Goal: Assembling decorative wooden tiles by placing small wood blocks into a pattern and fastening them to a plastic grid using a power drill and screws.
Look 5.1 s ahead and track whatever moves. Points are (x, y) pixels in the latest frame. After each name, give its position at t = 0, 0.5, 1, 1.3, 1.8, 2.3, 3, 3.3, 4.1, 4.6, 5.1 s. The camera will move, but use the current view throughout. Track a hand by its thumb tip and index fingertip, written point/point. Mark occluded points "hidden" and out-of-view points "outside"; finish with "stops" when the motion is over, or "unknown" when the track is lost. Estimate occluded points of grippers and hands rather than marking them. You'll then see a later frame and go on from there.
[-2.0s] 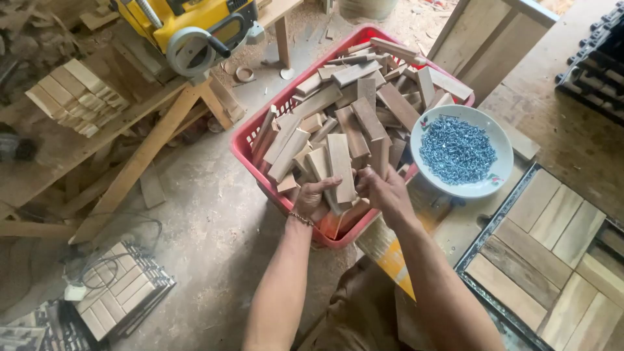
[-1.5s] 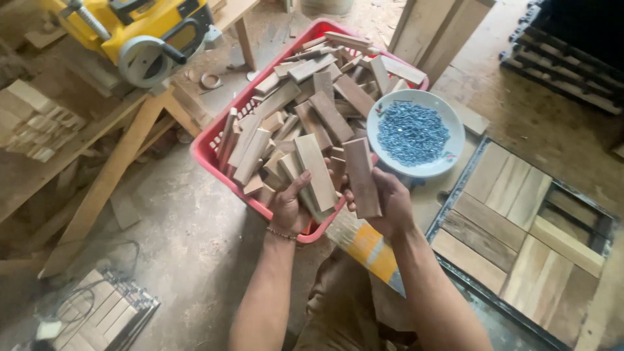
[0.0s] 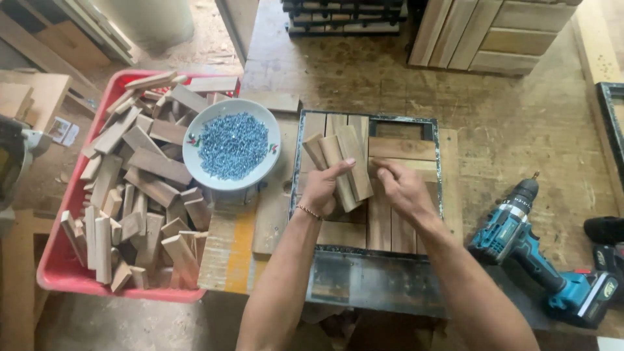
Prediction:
light wood block: (355, 162) (403, 126) (390, 125) (413, 128) (413, 129) (404, 123) (372, 197) stops
light wood block: (335, 164) (321, 156) (322, 160) (322, 159) (307, 174) (307, 174) (330, 158) (347, 177) (387, 152) (398, 131) (391, 127)
tan wood block: (318, 156) hidden hidden hidden (304, 198) (304, 198) (337, 192) (359, 188) (380, 180) stops
left hand: (358, 162)/(347, 159) (330, 172)/(308, 152) (322, 180)/(309, 153) (324, 178)/(307, 150) (420, 160)/(388, 131) (415, 167)/(387, 138) (330, 181)/(308, 155) (350, 201)/(347, 177) (374, 154)/(377, 147) (374, 141)/(380, 122) (377, 152)/(382, 125)
right hand: (377, 167)/(372, 159) (422, 149)/(409, 131) (380, 147)/(384, 129) (367, 156)/(382, 132) (427, 138)/(432, 137) (420, 137)/(423, 121) (386, 158)/(385, 138) (378, 163)/(372, 159) (409, 146)/(404, 133) (422, 143)/(413, 129) (399, 134)/(405, 121)

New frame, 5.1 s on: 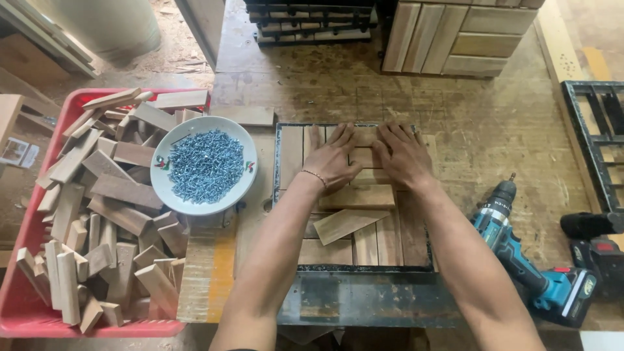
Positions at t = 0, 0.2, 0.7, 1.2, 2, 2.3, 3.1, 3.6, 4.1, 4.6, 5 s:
light wood block: (348, 224) (348, 224) (348, 224) (332, 280) hidden hidden hidden hidden hidden hidden hidden
light wood block: (367, 137) (365, 137) (367, 151) (378, 157) stops
tan wood block: (357, 197) (357, 197) (357, 197) (348, 231) (107, 249) (86, 245) hidden hidden hidden hidden hidden
black plastic grid: hidden hidden hidden hidden hidden hidden outside outside outside outside (343, 47)
left hand: (355, 163)/(357, 134) (360, 163)/(358, 134) (357, 185)/(357, 150) (366, 244)/(353, 195) (130, 254)/(98, 253) (133, 238)/(82, 252) outside outside outside outside (258, 114)/(255, 98)
right hand: (375, 143)/(381, 127) (372, 142)/(378, 131) (378, 159)/(383, 143) (358, 241)/(351, 206) (360, 158)/(366, 156) (361, 163)/(365, 162) outside outside outside outside (442, 149)/(450, 114)

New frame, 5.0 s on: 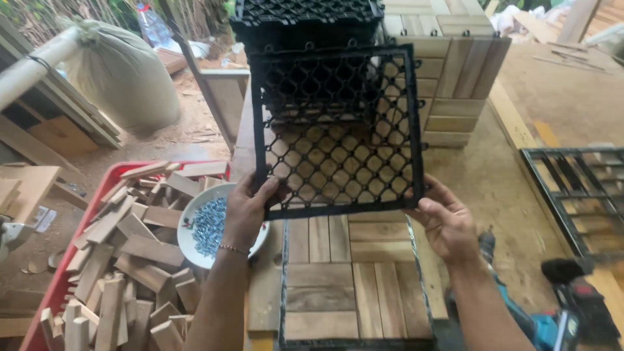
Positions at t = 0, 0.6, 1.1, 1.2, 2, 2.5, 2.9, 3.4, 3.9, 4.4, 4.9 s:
black plastic grid: (338, 132) (375, 240) (359, 278) (357, 290) (357, 276) (355, 276) (355, 275) (352, 266) stops
left hand: (277, 180)/(274, 168) (256, 271)/(292, 235) (282, 304)/(284, 264) (271, 295)/(286, 263) (302, 308)/(284, 280) (300, 316)/(293, 297) (297, 315)/(294, 298) (318, 280)/(316, 258) (344, 253)/(311, 227) (347, 250)/(311, 224) (346, 233)/(320, 223)
right hand: (421, 203)/(424, 176) (446, 304)/(454, 282) (459, 337)/(450, 304) (458, 326)/(449, 289) (428, 339)/(434, 321) (432, 326)/(434, 314) (434, 328)/(435, 317) (427, 306)/(427, 283) (386, 235)/(398, 215) (382, 221)/(395, 202) (363, 200)/(365, 196)

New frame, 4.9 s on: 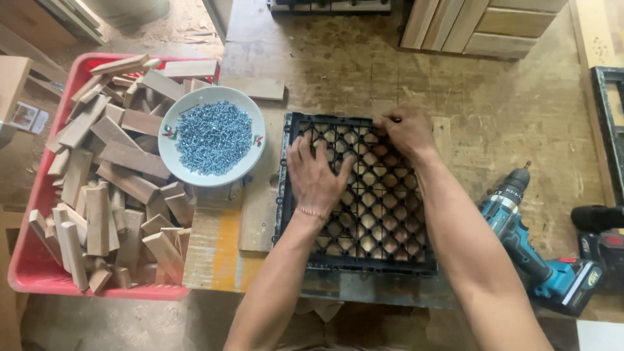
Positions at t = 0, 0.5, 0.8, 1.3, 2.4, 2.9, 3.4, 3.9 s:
teal cordless drill: (527, 244) (527, 244) (527, 244) (527, 244) (540, 229) (414, 251) (410, 258) (431, 252)
small metal screw: hidden hidden hidden hidden hidden (239, 152) (306, 174) (320, 181)
left hand: (353, 157)/(323, 142) (356, 113)/(343, 111) (353, 112)/(336, 99) (336, 213)/(299, 148) (211, 134)/(215, 130) (237, 162)/(238, 152) (286, 166)/(307, 169) (311, 171)/(325, 177)
right hand: (378, 119)/(380, 114) (389, 136)/(408, 117) (378, 200)/(393, 155) (431, 207)/(454, 166) (520, 308)/(505, 272) (386, 265)/(381, 246) (371, 272)/(375, 274) (398, 264)/(404, 261)

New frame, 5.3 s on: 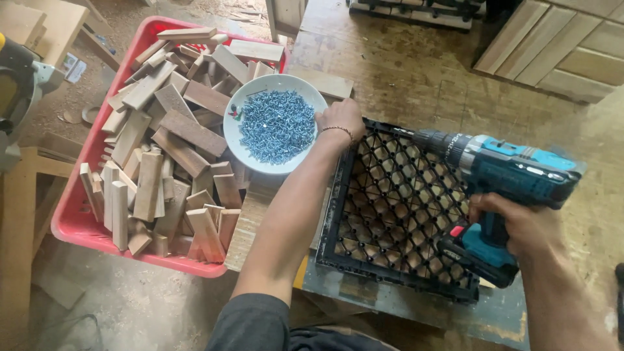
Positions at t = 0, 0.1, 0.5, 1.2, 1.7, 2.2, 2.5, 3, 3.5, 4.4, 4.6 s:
teal cordless drill: (502, 190) (502, 187) (490, 187) (482, 188) (450, 132) (415, 100) (409, 106) (576, 203) (603, 255) (587, 294) (602, 300)
small metal screw: (398, 136) (399, 132) (389, 133) (382, 143) hidden hidden hidden hidden hidden hidden hidden
left hand: (352, 126)/(354, 121) (351, 125)/(355, 124) (349, 122)/(354, 124) (350, 121)/(358, 118) (350, 118)/(356, 126) (354, 119)/(365, 126) (354, 119)/(365, 125) (311, 127)/(297, 125) (287, 121)/(288, 114) (468, 189)/(471, 197) (480, 196)/(479, 205)
right hand: (477, 198)/(477, 202) (476, 198)/(478, 201) (464, 197)/(473, 201) (461, 203)/(466, 213) (439, 162)/(439, 163) (417, 133)/(417, 117) (416, 135)/(409, 113) (535, 210)/(553, 227) (546, 247)/(561, 260) (534, 296)/(556, 260) (551, 305)/(574, 263)

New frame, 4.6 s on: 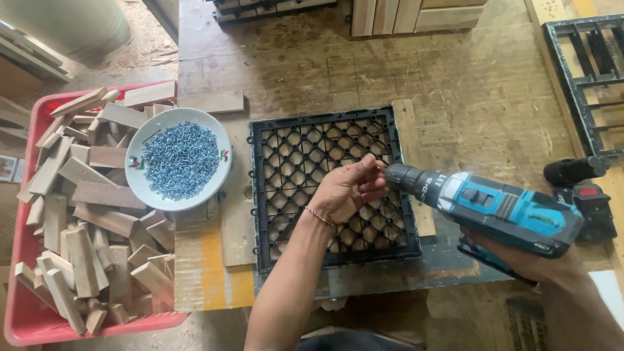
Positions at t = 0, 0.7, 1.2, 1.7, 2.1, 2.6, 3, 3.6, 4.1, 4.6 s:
teal cordless drill: (497, 216) (508, 146) (478, 100) (435, 79) (421, 74) (446, 98) (509, 176) (506, 285) (444, 269) (359, 244)
small metal screw: (378, 164) (400, 113) hidden hidden hidden hidden hidden hidden hidden hidden
small metal screw: hidden hidden hidden hidden hidden hidden hidden (368, 213) (319, 240) (281, 261)
left hand: (372, 159)/(381, 166) (402, 148)/(372, 105) (392, 139)/(376, 105) (391, 145)/(373, 101) (390, 148)/(369, 99) (200, 147)/(180, 140) (167, 152)/(169, 147) (358, 207)/(372, 208) (260, 260)/(247, 250) (264, 261)/(260, 255)
right hand: (472, 235)/(478, 189) (472, 160)/(488, 170) (458, 130)/(457, 126) (437, 112)/(433, 106) (431, 104)/(424, 91) (443, 129)/(441, 110) (474, 190)/(488, 196) (461, 288)/(485, 249) (424, 301)/(418, 239) (360, 278)/(356, 233)

